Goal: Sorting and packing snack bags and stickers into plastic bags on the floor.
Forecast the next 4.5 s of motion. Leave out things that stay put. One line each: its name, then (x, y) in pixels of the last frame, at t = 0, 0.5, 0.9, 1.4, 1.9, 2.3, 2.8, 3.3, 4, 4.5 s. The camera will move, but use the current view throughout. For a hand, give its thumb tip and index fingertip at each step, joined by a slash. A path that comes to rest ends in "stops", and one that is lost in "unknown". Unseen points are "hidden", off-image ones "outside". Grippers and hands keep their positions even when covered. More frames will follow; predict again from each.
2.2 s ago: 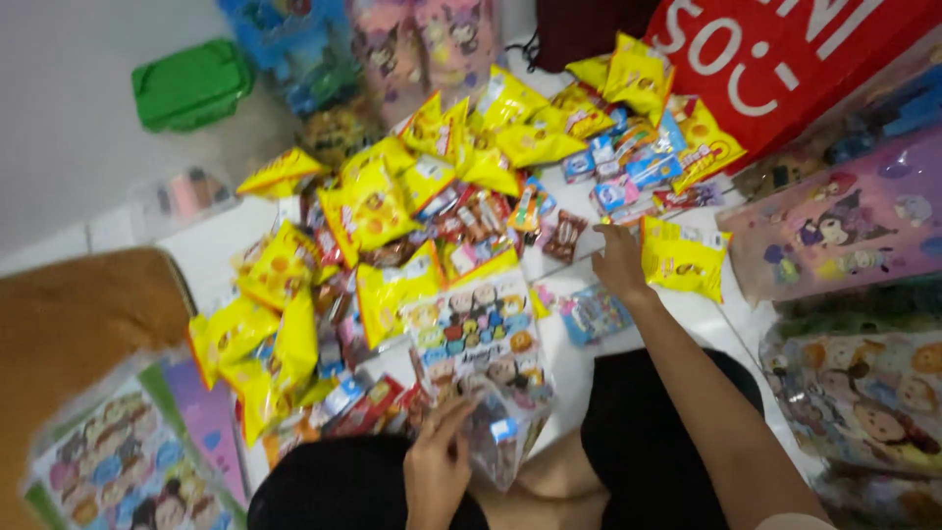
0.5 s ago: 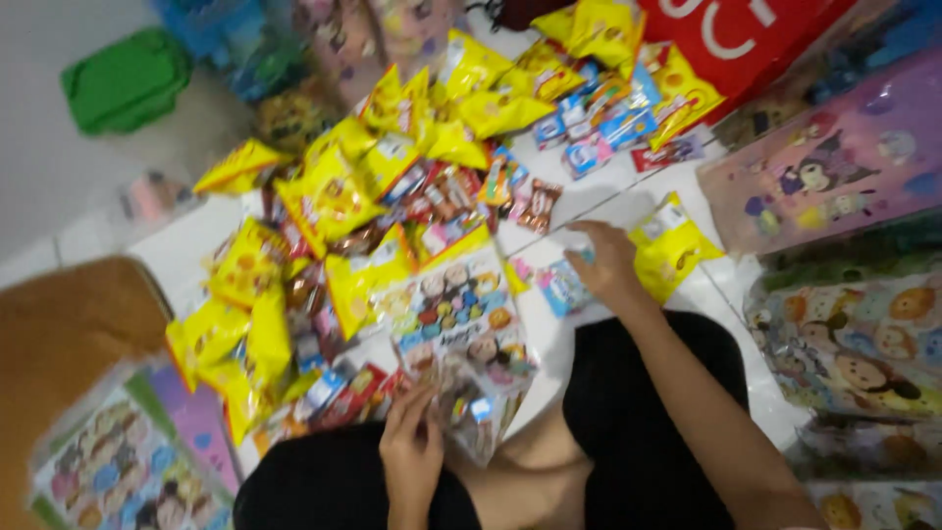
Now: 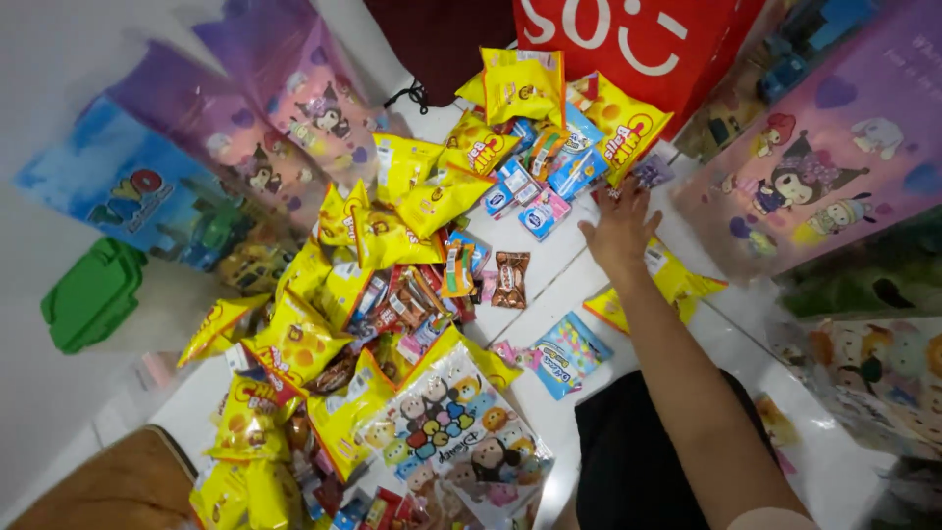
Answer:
Disney Tsum Tsum plastic gift bag: (440, 472) (431, 481) (424, 488) (414, 499) (418, 471) (403, 494) (406, 485) (409, 481) (407, 496) (402, 501)
red and purple wafer packet: (636, 177) (573, 255) (521, 362) outside hidden hidden hidden hidden hidden hidden
small orange snack packet: (458, 268) (458, 268) (458, 268) (458, 268) (458, 268) (458, 268) (471, 255) (482, 257) outside outside
right hand: (585, 226)/(603, 193) (561, 289)/(570, 262) (539, 361)/(545, 333) outside/(459, 521) outside (448, 494)/(437, 483) (484, 266)/(488, 237) (507, 265)/(518, 265) outside outside/(459, 529)

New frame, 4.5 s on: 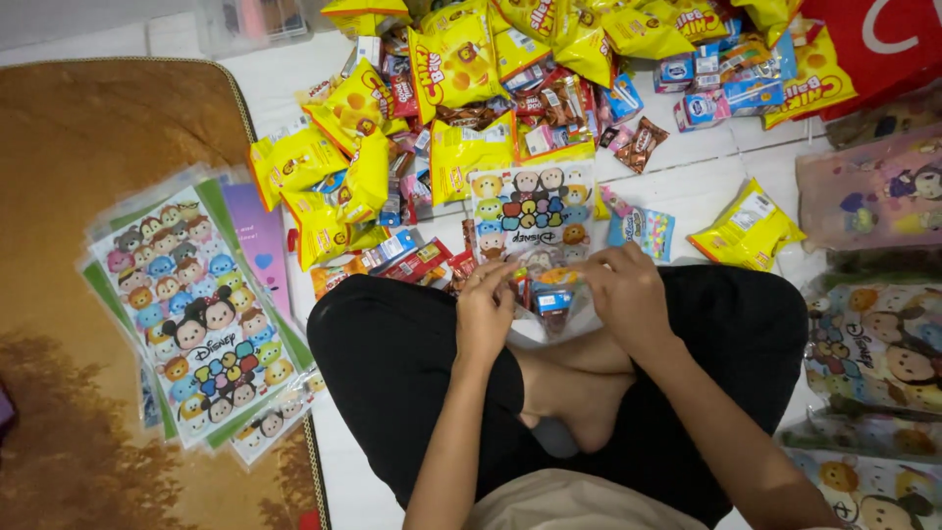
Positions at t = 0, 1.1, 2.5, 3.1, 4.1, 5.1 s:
yellow Chiki Balls snack bag: (556, 153) (556, 153) (556, 153) (556, 153) (550, 173) (573, 246)
right hand: (578, 271)/(573, 270) (610, 151)/(605, 128) (568, 283)/(559, 289) (614, 226)/(622, 211) (563, 190)/(587, 166) (608, 249)/(624, 226)

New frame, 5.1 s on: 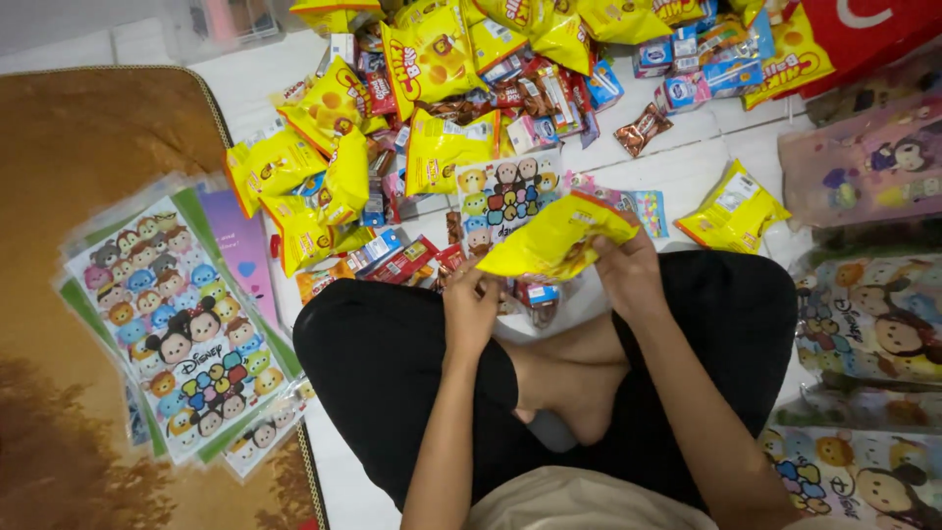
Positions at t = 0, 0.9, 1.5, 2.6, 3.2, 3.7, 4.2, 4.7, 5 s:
Disney Tsum Tsum plastic gift bag: (508, 209) (510, 215) (551, 247) (790, 171) outside (851, 263) stops
Disney Tsum Tsum plastic gift bag: (174, 317) (174, 317) (174, 317) (174, 317) (174, 317) (174, 317) (174, 317) (186, 329) (327, 346)
yellow Chiki Balls snack bag: (559, 238) (551, 271) (573, 231) hidden hidden hidden hidden hidden hidden
left hand: (491, 282)/(496, 275) (490, 279)/(502, 263) (487, 239)/(497, 221) (336, 211)/(301, 80) unknown
right hand: (595, 239)/(609, 216) (580, 275)/(585, 269) (640, 227)/(617, 194) (864, 259)/(870, 251) outside (854, 283)/(928, 286) (532, 349)/(522, 328) (536, 339)/(529, 328) (553, 323)/(535, 306)

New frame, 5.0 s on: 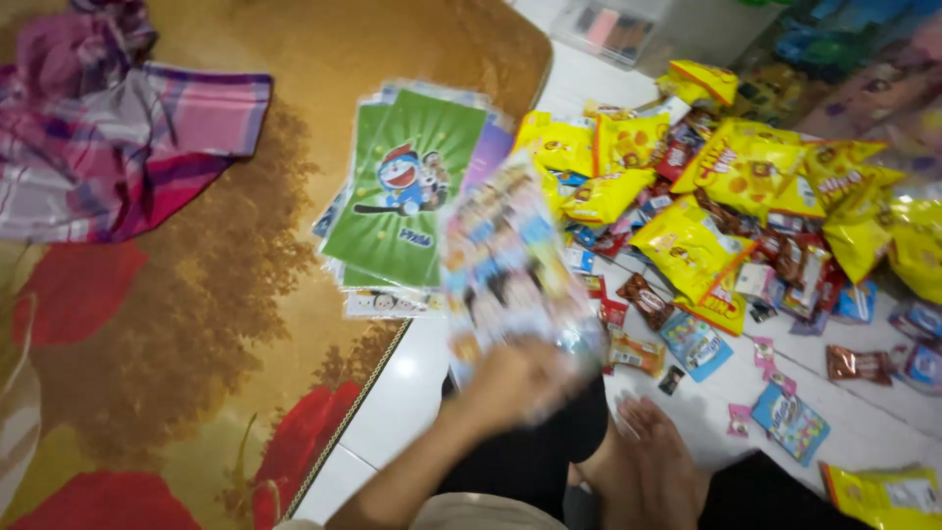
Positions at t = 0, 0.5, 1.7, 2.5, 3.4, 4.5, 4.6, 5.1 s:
Disney Tsum Tsum plastic gift bag: (512, 287) (721, 438) (759, 377) (711, 359) (728, 360) (703, 354) (711, 359) (722, 351)
blue and pink milk carton: hidden hidden hidden hidden (841, 396) (671, 407) stops
left hand: (555, 363)/(543, 365) (644, 435)/(663, 424) (706, 401)/(721, 342) (649, 383)/(639, 374) (645, 401)/(679, 397) (644, 384)/(676, 365) (644, 385)/(677, 366) (642, 380)/(683, 364)
right hand: (653, 429)/(646, 403) (773, 421)/(772, 414) (690, 429)/(705, 423) (742, 375)/(739, 349) (854, 403)/(841, 368) (714, 389)/(717, 369) (750, 379)/(752, 363) (816, 366)/(844, 342)

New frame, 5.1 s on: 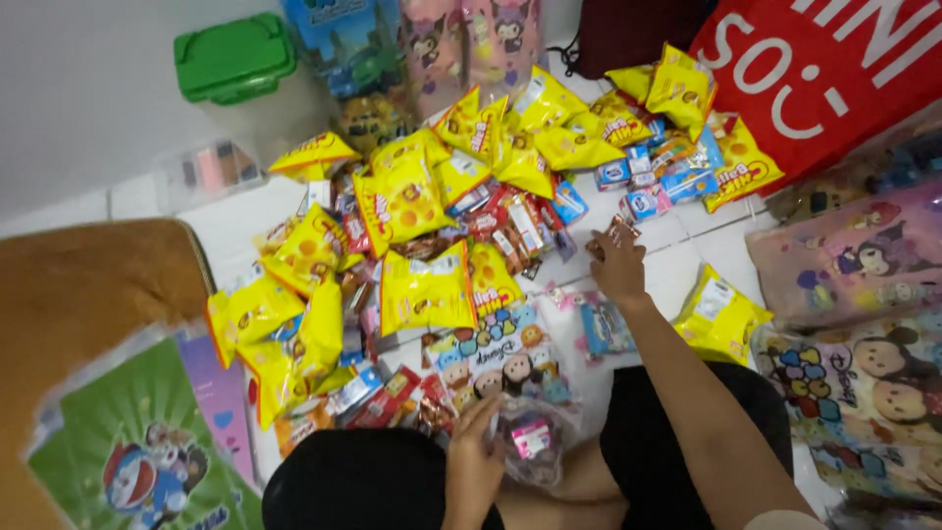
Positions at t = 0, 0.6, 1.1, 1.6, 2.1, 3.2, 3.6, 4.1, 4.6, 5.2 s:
brown chocolate snack packet: (614, 237) (556, 387) (509, 423) hidden hidden hidden hidden hidden hidden hidden
red and purple wafer packet: (555, 228) (555, 228) (555, 228) (557, 223) (595, 228) (527, 408) hidden hidden hidden hidden
small orange and white snack packet: (524, 224) (524, 224) (524, 224) (524, 224) (524, 224) (524, 224) (529, 217) (544, 238) (519, 418) (529, 423)
right hand: (598, 263)/(594, 233) (560, 393)/(564, 362) (515, 417)/(517, 412) (548, 242)/(568, 219) (619, 252)/(625, 237) (525, 367)/(518, 353) (535, 259)/(522, 229) (561, 264)/(559, 259) (531, 415)/(530, 402) (508, 430)/(509, 407)

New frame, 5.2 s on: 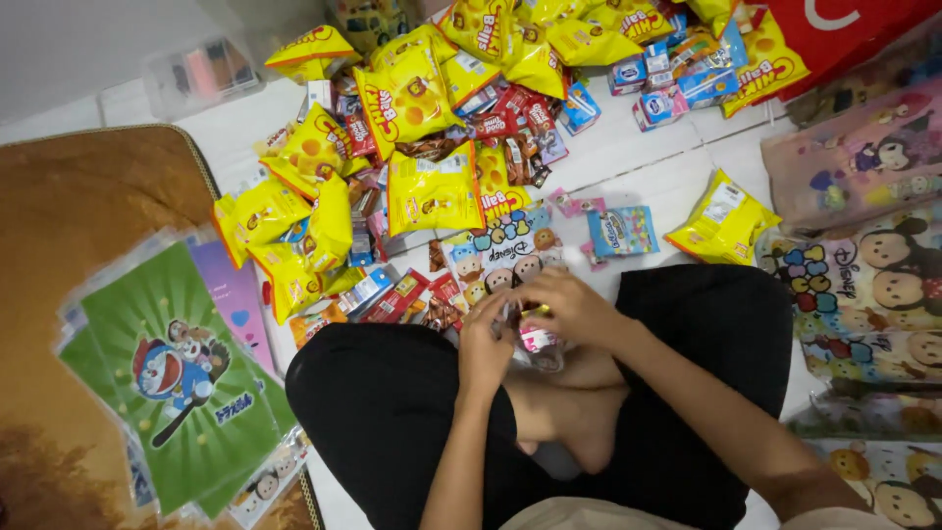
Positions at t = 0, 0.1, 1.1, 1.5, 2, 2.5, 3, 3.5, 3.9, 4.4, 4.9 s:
Disney Tsum Tsum plastic gift bag: (511, 268) (508, 268) (507, 272) (508, 266) (500, 274) (505, 267) (505, 260) (503, 265) (488, 283) (492, 259) (491, 254)
yellow Chiki Balls snack bag: (434, 191) (434, 191) (500, 163) (547, 307) (532, 329) (554, 326) (554, 320) (557, 318) (554, 321) (546, 330) (556, 338)
small pink candy packet: (562, 202) (562, 202) (562, 202) (562, 202) (562, 202) (554, 194) (557, 199) (559, 203) (547, 264) hidden hidden
right hand: (518, 320)/(518, 301) (526, 275)/(522, 252) (506, 174)/(517, 156) (574, 303)/(573, 267) (531, 334)/(517, 318) (552, 214)/(543, 193) (539, 178)/(534, 171) (555, 206)/(557, 203) (527, 263)/(525, 258) (515, 308)/(507, 310) (525, 319)/(517, 314)

